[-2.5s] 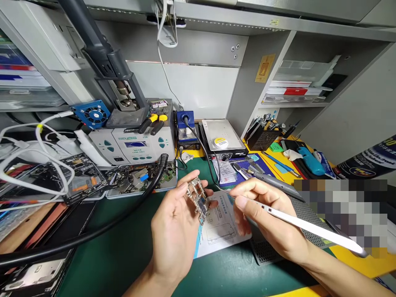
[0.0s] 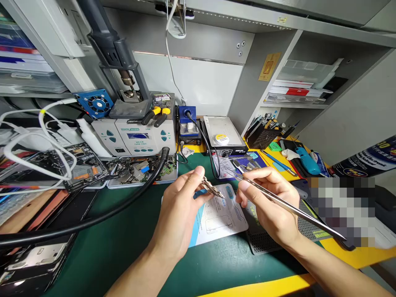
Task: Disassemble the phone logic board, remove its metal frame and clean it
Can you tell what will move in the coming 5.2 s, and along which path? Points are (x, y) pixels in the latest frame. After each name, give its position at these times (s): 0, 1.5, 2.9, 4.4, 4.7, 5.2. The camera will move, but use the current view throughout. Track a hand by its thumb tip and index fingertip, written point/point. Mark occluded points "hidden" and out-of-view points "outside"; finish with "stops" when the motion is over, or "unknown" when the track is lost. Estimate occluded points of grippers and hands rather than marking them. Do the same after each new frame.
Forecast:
phone logic board: (210, 186) (200, 202) stops
long metal tweezers: (288, 206) (262, 260) (253, 254) (255, 248) stops
left hand: (204, 168)/(207, 178) (193, 171)/(216, 183) (191, 175)/(215, 181) (190, 170)/(215, 180) (198, 171)/(220, 181) (191, 170)/(218, 180)
right hand: (242, 183)/(245, 180) (241, 241)/(235, 248) (228, 233)/(218, 233) (232, 225)/(223, 224) (229, 224)/(221, 222) (231, 222)/(224, 225)

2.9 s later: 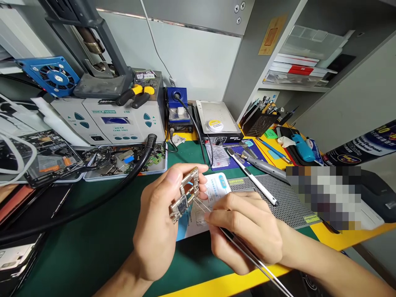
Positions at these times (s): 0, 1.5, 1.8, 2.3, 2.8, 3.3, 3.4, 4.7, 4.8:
phone logic board: (184, 195) (184, 194) (188, 195) (186, 195) (185, 196) (190, 201) (196, 198) (197, 239) (199, 242)
long metal tweezers: (244, 250) (247, 245) (248, 246) (247, 247) (246, 246) (243, 252) (244, 254) (270, 259) (271, 261)
left hand: (174, 164)/(204, 171) (174, 159)/(205, 169) (183, 160)/(209, 171) (176, 158)/(207, 170) (179, 164)/(203, 168) (188, 171)/(214, 177) (188, 175)/(219, 184) unknown
right hand: (218, 227)/(207, 228) (222, 219)/(212, 219) (220, 217)/(210, 217) (222, 215)/(214, 220) (220, 217)/(212, 219) (228, 233)/(216, 236) (229, 232)/(217, 239) (226, 251)/(215, 264) (226, 253)/(214, 267)

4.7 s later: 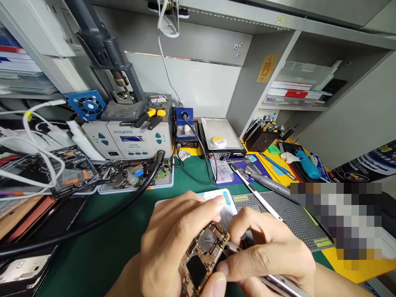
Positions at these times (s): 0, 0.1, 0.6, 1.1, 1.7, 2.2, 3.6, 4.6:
phone logic board: (203, 257) (206, 259) (199, 219) (190, 216) (194, 217) stops
long metal tweezers: (272, 280) (274, 282) (264, 271) (267, 268) (270, 263) (280, 262) (281, 259) (272, 221)
right hand: (230, 271)/(220, 282) (231, 273)/(219, 286) (234, 261)/(219, 270) (229, 249)/(212, 254) (228, 243)/(212, 245) (224, 236)/(211, 250) (226, 234)/(213, 247) (223, 217)/(227, 217)

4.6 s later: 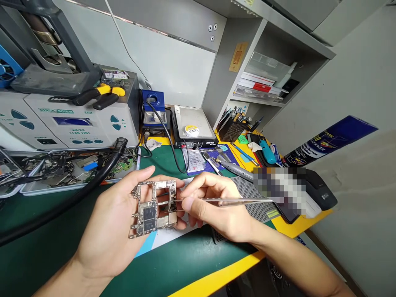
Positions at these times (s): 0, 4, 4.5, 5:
phone logic board: (155, 207) (140, 201) stops
long metal tweezers: (229, 201) (233, 211) (232, 214) (226, 193)
left hand: (159, 172)/(177, 179) (138, 169)/(166, 178) (142, 167)/(167, 178) (139, 156)/(163, 165)
right hand: (182, 204)/(188, 204) (185, 199)/(186, 221) (177, 207)/(178, 223) (176, 208)/(173, 211)

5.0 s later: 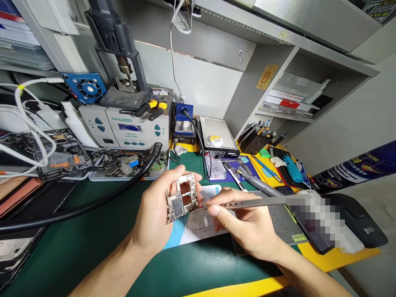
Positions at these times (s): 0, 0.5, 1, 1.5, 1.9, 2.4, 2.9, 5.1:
phone logic board: (182, 197) (179, 195) (179, 197) (177, 193) (186, 200) (187, 203) (181, 193) (202, 216)
long metal tweezers: (257, 202) (248, 207) (256, 222) (274, 231) (254, 252) (238, 254) (271, 198) (240, 224)
left hand: (186, 161)/(199, 169) (180, 163)/(195, 174) (181, 163)/(197, 175) (178, 162)/(194, 174) (183, 164)/(207, 182) (187, 166)/(209, 188) (178, 161)/(200, 173) (209, 217)/(214, 205)
right hand: (209, 209)/(206, 211) (210, 209)/(206, 210) (208, 217)/(199, 214) (235, 205)/(211, 215) (210, 244)/(206, 231) (207, 244)/(202, 238) (237, 175)/(236, 172) (246, 136)/(252, 129)

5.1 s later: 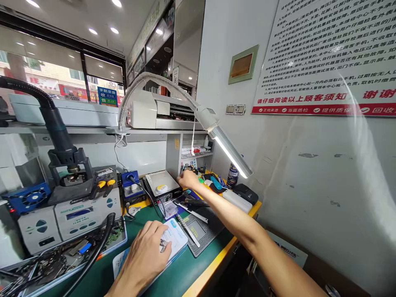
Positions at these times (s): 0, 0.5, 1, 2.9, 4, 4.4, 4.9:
phone logic board: (163, 244) (160, 241) (158, 242) (158, 252) (159, 250) (153, 252) (151, 251)
small white cleaning cloth: hidden hidden (202, 177) (162, 221) (169, 241) (161, 245) hidden
left hand: (168, 240)/(170, 231) (167, 239)/(166, 228) (167, 233)/(166, 222) (161, 226)/(163, 221) (162, 238)/(162, 216) (156, 266)/(149, 245) (152, 265)/(149, 241)

